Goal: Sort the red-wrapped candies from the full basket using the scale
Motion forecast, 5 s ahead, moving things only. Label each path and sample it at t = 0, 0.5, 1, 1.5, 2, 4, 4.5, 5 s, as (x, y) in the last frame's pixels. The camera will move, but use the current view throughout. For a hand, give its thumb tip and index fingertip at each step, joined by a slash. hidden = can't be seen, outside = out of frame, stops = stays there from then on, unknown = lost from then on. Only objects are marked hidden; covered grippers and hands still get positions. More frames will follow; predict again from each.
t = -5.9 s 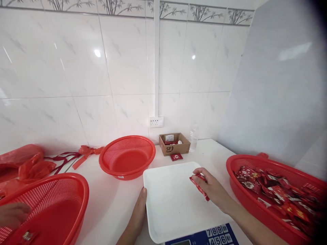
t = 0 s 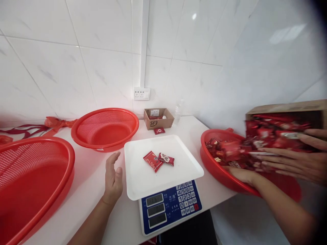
large white and red candy packet: hidden hidden hidden hidden hidden hidden (234, 170) (180, 160)

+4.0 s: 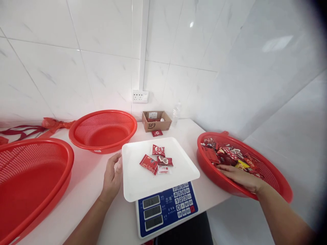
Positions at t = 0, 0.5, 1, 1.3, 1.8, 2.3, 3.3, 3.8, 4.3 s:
bright red candy packet: (149, 164) (149, 164) (149, 164) (149, 164) (149, 164) (149, 164) (131, 136) hidden hidden
small red candy with white pattern: (158, 150) (158, 150) (158, 150) (158, 150) (158, 150) (158, 150) (158, 150) (161, 155) (164, 160)
large white and red candy packet: hidden (228, 172) (176, 162) (175, 160) (173, 158) (170, 166) stops
left hand: (120, 163)/(121, 154) (120, 163)/(121, 154) (119, 163)/(120, 154) (119, 163)/(120, 154) (119, 163)/(120, 154) (118, 160)/(117, 153) (131, 135)/(132, 131) (171, 179)/(171, 155) (164, 164)/(160, 160)
right hand: (218, 169)/(213, 168) (222, 164)/(219, 159) (181, 152)/(183, 142) (159, 163)/(161, 149) (147, 165)/(147, 156) (195, 173)/(192, 166) (196, 182)/(192, 180) stops

